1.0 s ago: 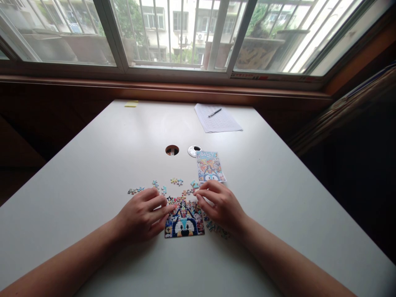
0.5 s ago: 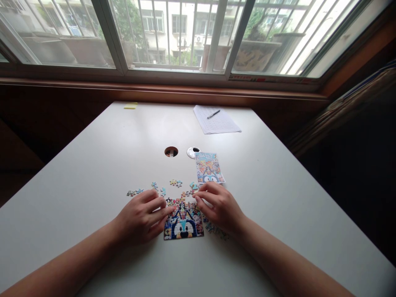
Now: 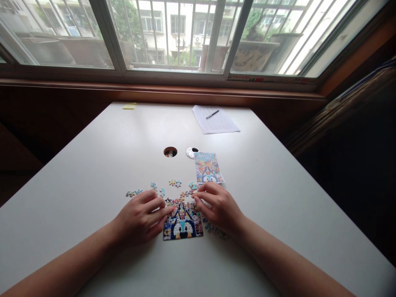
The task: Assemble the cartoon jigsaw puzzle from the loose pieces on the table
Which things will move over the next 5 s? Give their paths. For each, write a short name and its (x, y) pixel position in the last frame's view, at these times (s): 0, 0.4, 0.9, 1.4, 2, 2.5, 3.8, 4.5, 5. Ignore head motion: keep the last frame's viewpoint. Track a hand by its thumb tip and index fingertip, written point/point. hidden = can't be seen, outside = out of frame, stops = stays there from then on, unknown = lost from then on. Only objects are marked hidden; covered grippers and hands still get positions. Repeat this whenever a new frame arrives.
partly assembled cartoon jigsaw: (183, 223) (183, 223) (183, 223) (183, 223) (183, 223) (183, 223) (183, 223) (187, 231) (188, 232)
left hand: (165, 215)/(176, 209) (165, 215)/(176, 210) (163, 217)/(176, 211) (164, 218)/(177, 210) (164, 217)/(177, 210) (164, 217)/(177, 210) (165, 217)/(177, 209) (168, 224)/(182, 216) (169, 226)/(183, 216)
right hand: (197, 198)/(193, 200) (197, 198)/(193, 200) (197, 198)/(193, 200) (196, 198)/(193, 200) (196, 199)/(193, 201) (196, 200)/(193, 202) (195, 200)/(192, 203) (183, 211)/(181, 208) (185, 211)/(182, 207)

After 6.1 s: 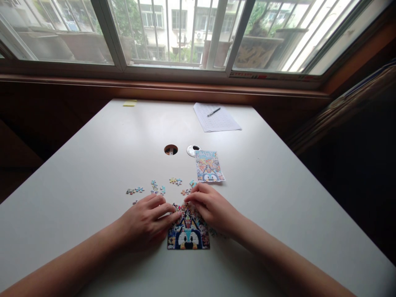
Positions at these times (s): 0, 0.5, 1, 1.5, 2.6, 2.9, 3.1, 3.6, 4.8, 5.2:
left hand: (168, 223)/(183, 215) (169, 226)/(187, 212) (171, 225)/(185, 212) (171, 226)/(185, 213) (170, 226)/(187, 213) (170, 226)/(187, 213) (170, 227)/(186, 212) (170, 226)/(186, 213) (164, 222)/(177, 219) (159, 217)/(162, 226)
right hand: (193, 201)/(184, 203) (191, 203)/(183, 207) (187, 205)/(183, 208) (185, 207)/(185, 209) (191, 199)/(188, 201) (194, 198)/(189, 201) (195, 199)/(189, 201) (190, 202)/(188, 203) (204, 186)/(200, 186) (218, 176)/(215, 174)

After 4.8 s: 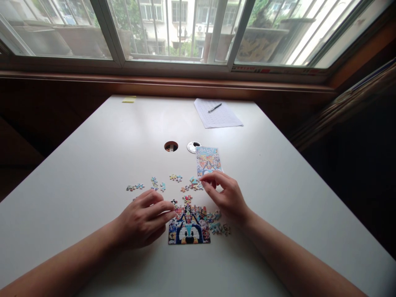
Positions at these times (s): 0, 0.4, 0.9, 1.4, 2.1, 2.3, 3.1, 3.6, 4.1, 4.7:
left hand: (164, 218)/(177, 215) (159, 213)/(163, 221) (157, 207)/(156, 218) (156, 207)/(154, 219) (156, 205)/(152, 218) (155, 205)/(151, 218) (154, 202)/(149, 216) stops
right hand: (205, 182)/(201, 182) (219, 172)/(215, 171) (228, 169)/(225, 168) stops

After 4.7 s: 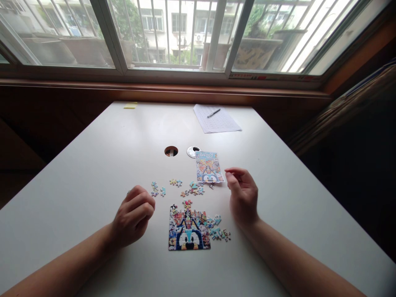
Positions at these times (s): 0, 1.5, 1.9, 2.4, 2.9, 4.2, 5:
left hand: (152, 207)/(147, 221) (153, 206)/(149, 220) (152, 206)/(148, 220) (151, 206)/(147, 220) (146, 197)/(143, 210) (126, 173)/(132, 174) (139, 205)/(147, 200)
right hand: (229, 173)/(227, 172) (228, 173)/(225, 172) (228, 173)/(225, 172) (228, 173)/(225, 172) (228, 173)/(226, 172) (250, 159)/(247, 155) (244, 163)/(241, 159)

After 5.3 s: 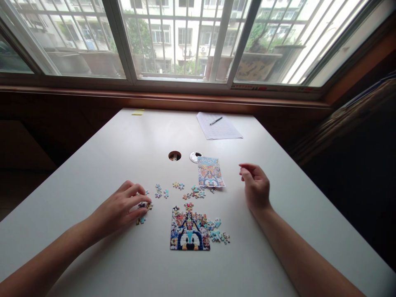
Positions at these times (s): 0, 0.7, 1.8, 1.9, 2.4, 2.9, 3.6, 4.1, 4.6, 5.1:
yellowish puzzle piece: (149, 206) (160, 204) (168, 199) stops
left hand: (145, 207)/(152, 202) (156, 207)/(161, 202) (163, 202)/(168, 196) (163, 202)/(168, 196) (165, 203)/(171, 197) stops

